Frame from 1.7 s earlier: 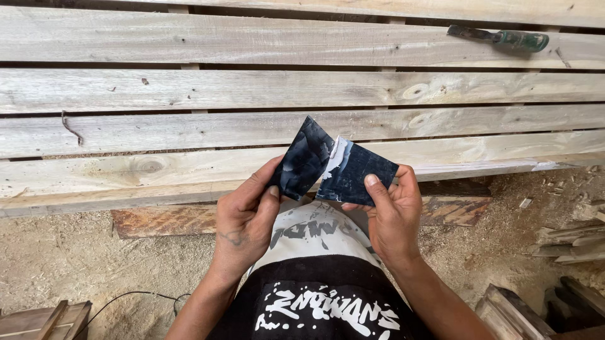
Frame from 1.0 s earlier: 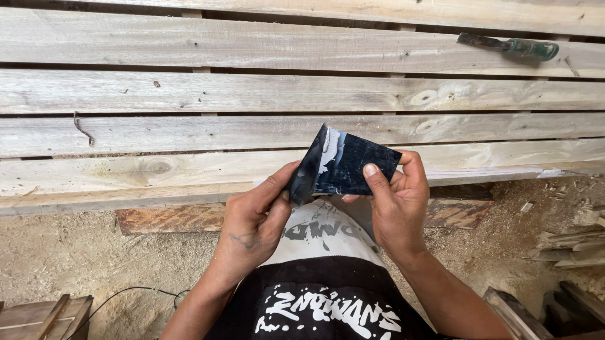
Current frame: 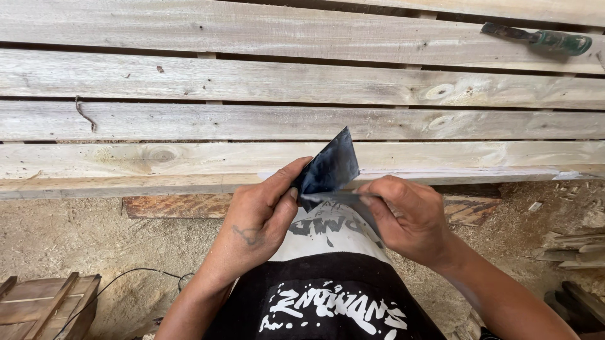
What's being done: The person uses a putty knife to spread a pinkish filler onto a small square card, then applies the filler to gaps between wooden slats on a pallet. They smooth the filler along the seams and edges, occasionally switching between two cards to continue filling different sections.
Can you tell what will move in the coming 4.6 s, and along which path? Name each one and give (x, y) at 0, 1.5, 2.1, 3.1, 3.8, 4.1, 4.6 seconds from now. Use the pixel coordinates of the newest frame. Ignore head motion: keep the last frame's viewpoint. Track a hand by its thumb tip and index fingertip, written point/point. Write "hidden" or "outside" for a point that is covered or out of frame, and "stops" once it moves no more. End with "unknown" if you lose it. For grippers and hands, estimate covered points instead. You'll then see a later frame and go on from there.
dark blue scraper card: (329, 168) (334, 186) (390, 213) hidden (362, 191) (368, 192) (384, 213)
dark scraper card with filler smears: (338, 196) (455, 184) (510, 220) (384, 215) (452, 204) (455, 214) (446, 219)
left hand: (292, 194)/(308, 161) (296, 207)/(305, 174) (347, 226)/(357, 203) (330, 216)/(336, 200) (329, 202)/(334, 188) (328, 204)/(331, 191) (339, 228)/(342, 211)
right hand: (365, 199)/(368, 197) (468, 210)/(472, 194) (516, 237)/(533, 230) (404, 207)/(406, 176) (462, 226)/(476, 210) (453, 227)/(473, 216) (442, 227)/(453, 227)

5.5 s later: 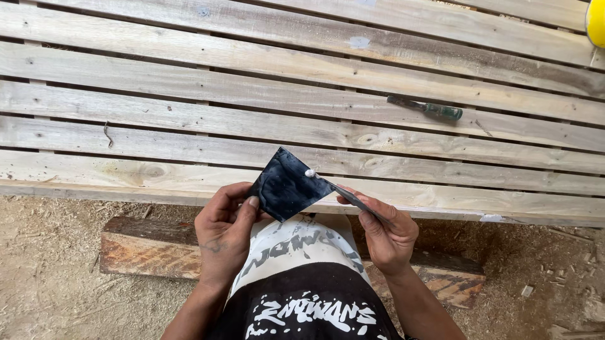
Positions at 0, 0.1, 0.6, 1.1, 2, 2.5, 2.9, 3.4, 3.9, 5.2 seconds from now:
dark blue scraper card: (287, 185) (289, 187) (294, 192) (246, 215) (333, 238) (347, 243) (347, 247) (339, 247) (313, 208) (301, 188)
dark scraper card with filler smears: (355, 200) (358, 202) (355, 206) (377, 180) (379, 184) (375, 189) (371, 196) (362, 197) (392, 198) (356, 223)
left hand: (253, 200)/(257, 188) (255, 200)/(259, 188) (258, 203)/(261, 190) (217, 187)/(221, 184) (298, 234)/(305, 223) (312, 237)/(322, 228) (310, 239)/(320, 232) (303, 238)/(314, 229) (277, 208)/(287, 195) (271, 170)/(285, 165)
right hand: (363, 216)/(365, 202) (364, 216)/(364, 201) (358, 213)/(353, 203) (392, 185)/(402, 166) (400, 161)/(340, 121) (393, 176)/(347, 122) (390, 196)/(344, 136) (378, 201)/(340, 143) (400, 177)/(397, 146) (355, 217)/(349, 210)

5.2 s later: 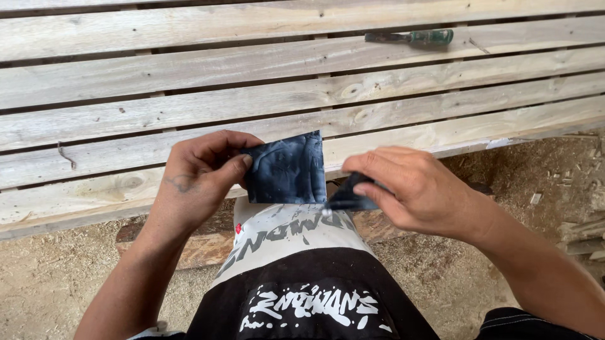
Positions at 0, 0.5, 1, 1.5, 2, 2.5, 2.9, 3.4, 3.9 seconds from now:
dark blue scraper card: (286, 170) (366, 170) (430, 190) (420, 195) (419, 195) (418, 194) (419, 192) (427, 191) (432, 185)
dark scraper card with filler smears: (354, 194) (502, 223) (546, 166) (518, 156) (512, 157) (510, 152) (521, 159) (538, 171) (538, 183)
left hand: (247, 158)/(262, 148) (344, 165)/(347, 155) (415, 190)/(416, 182) (407, 194)/(405, 186) (406, 193)/(404, 185) (405, 192)/(404, 185) (406, 191)/(405, 183) (414, 190)/(413, 182) (417, 191)/(416, 181)
right hand: (351, 188)/(343, 182) (517, 226)/(524, 226) (546, 179)/(548, 170) (512, 169)/(513, 158) (507, 172)/(506, 162) (502, 166)/(504, 156) (514, 170)/(515, 162) (535, 180)/(538, 172) (552, 191)/(551, 186)

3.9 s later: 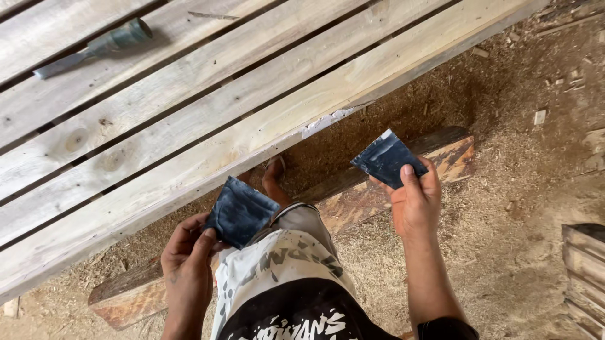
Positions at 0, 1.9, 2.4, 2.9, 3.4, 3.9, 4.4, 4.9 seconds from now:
dark blue scraper card: (240, 212) outside outside outside outside outside outside outside
dark scraper card with filler smears: (389, 161) hidden outside outside (7, 253) (44, 235) (76, 219) (111, 202)
left hand: (208, 231)/(209, 217) outside outside outside outside outside outside outside

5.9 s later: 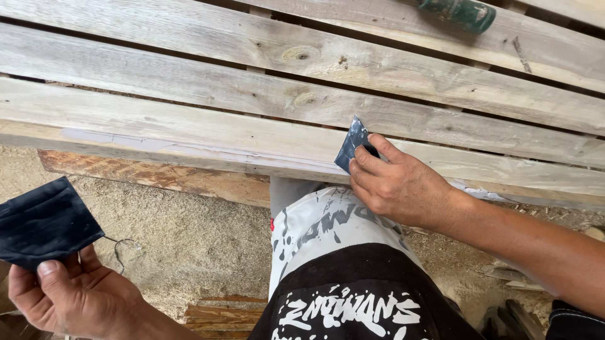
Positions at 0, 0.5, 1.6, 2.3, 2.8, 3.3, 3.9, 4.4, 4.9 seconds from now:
dark blue scraper card: (43, 224) (86, 233) (160, 259) (159, 241) (205, 205) (224, 215) hidden hidden hidden
dark scraper card with filler smears: (356, 147) (388, 150) (507, 187) (478, 184) (513, 211) (416, 190) (389, 180) (385, 189) (395, 181)
left hand: (49, 264)/(19, 259) (93, 270)/(55, 258) (165, 294)/(153, 283) (165, 269)/(147, 258) (209, 222)/(201, 212) (216, 215)/(214, 207) (231, 184)/(234, 182) (233, 180)/(236, 177) (232, 179)/(234, 177)
right hand: (364, 184)/(362, 177) (398, 189)/(394, 180) (520, 185)/(502, 176) (497, 183)/(482, 184) (539, 219)/(524, 203) (445, 207)/(427, 187) (395, 193)/(387, 181) (390, 205)/(380, 192) (408, 197)/(395, 182)

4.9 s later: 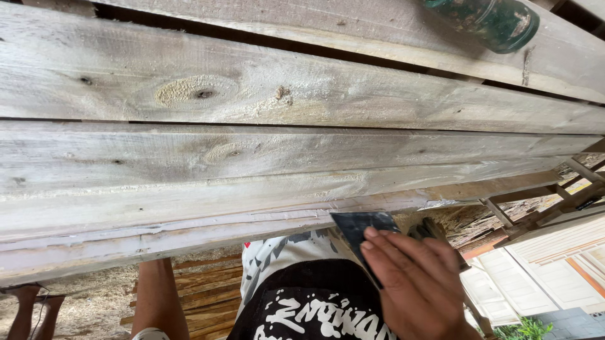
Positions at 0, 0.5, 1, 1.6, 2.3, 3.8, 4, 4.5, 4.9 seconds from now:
dark blue scraper card: hidden hidden (164, 206) (256, 242) (398, 282) (438, 329) outside outside outside
dark scraper card with filler smears: (366, 239) (365, 261) (478, 266) (512, 256) (456, 297) (515, 324) outside outside outside
left hand: (147, 188)/(149, 182) (146, 190)/(147, 183) (154, 212)/(149, 197) (251, 260)/(249, 251) (379, 302)/(381, 282) outside/(433, 324) outside/(451, 333) outside outside
right hand: (382, 259)/(367, 244) (375, 276)/(364, 264) (492, 274)/(491, 263) (523, 256)/(526, 249) (457, 303)/(467, 308) (537, 321)/(533, 318) (553, 339)/(535, 335) outside outside

